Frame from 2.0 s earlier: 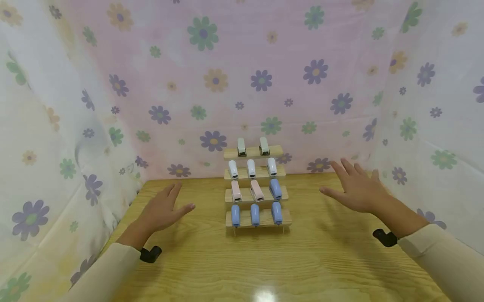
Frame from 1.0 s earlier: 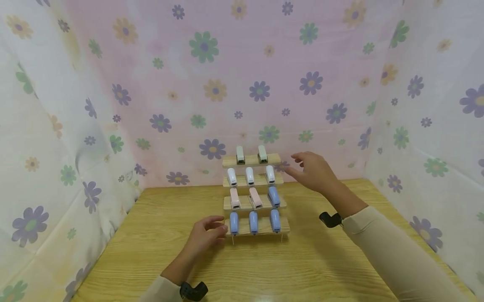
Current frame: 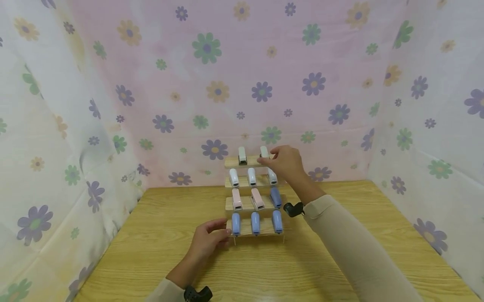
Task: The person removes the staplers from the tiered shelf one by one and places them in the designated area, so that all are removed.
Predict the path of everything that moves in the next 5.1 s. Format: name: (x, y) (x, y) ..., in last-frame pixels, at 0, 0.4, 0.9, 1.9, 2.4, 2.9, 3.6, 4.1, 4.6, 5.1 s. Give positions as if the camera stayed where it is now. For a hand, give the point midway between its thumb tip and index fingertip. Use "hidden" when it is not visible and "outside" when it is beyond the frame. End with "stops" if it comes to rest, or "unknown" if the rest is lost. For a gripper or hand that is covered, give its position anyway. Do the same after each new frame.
pale green mini stapler: (265, 154) (265, 153) (267, 153) (291, 161) (300, 180) (306, 194) (305, 208) stops
right hand: (268, 156) (268, 158) (272, 158) (299, 168) (307, 186) (312, 200) (312, 216) stops

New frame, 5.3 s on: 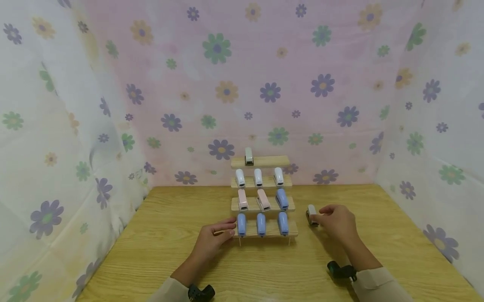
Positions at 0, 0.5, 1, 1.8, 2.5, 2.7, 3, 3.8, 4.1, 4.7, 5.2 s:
pale green mini stapler: (249, 157) (249, 157) (249, 157) (249, 157) (249, 157) (249, 157) (248, 155) (250, 155) (251, 153) (261, 154) (283, 164)
right hand: (320, 217) (317, 204) (309, 187) (286, 170) (261, 163) (256, 161) (252, 160) (255, 165) (256, 162) (269, 161) (293, 172)

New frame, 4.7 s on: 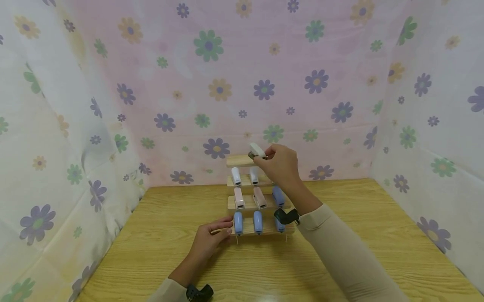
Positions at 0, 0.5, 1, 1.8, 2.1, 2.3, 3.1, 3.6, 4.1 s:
pale green mini stapler: (256, 152) (279, 162) (300, 174) (319, 194) (322, 199) (322, 203) (321, 208) stops
right hand: (264, 159) (288, 169) (309, 180) (327, 199) (329, 204) (330, 208) (329, 217) stops

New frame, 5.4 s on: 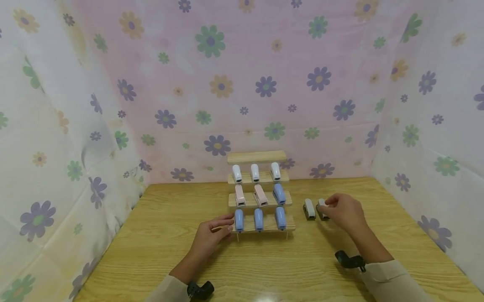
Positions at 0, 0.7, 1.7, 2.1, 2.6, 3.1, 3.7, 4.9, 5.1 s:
white mini stapler: (275, 171) (275, 171) (275, 171) (275, 171) (276, 169) (276, 169) (284, 173) (318, 189) (324, 192)
right hand: (327, 208) (314, 190) (288, 168) (280, 167) (278, 169) (279, 170) (288, 173) (321, 188) (327, 192)

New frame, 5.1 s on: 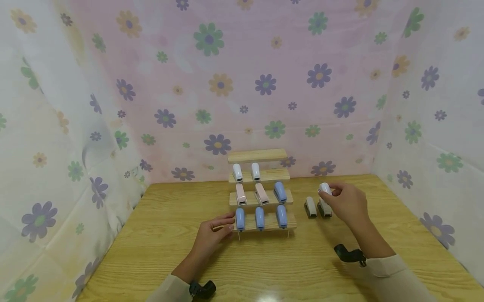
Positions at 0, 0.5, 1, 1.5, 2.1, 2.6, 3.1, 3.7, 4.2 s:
white mini stapler: (325, 190) (337, 196) (339, 202) (339, 206) stops
right hand: (328, 190) (341, 195) (343, 202) (343, 206) (344, 208) (343, 208) (343, 209) (343, 208) (343, 204)

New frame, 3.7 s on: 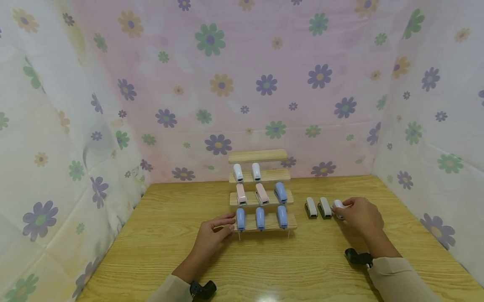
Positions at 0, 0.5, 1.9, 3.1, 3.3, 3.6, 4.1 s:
right hand: (344, 209) (344, 205) (310, 175) (268, 172) (264, 173) (261, 173) (260, 174)

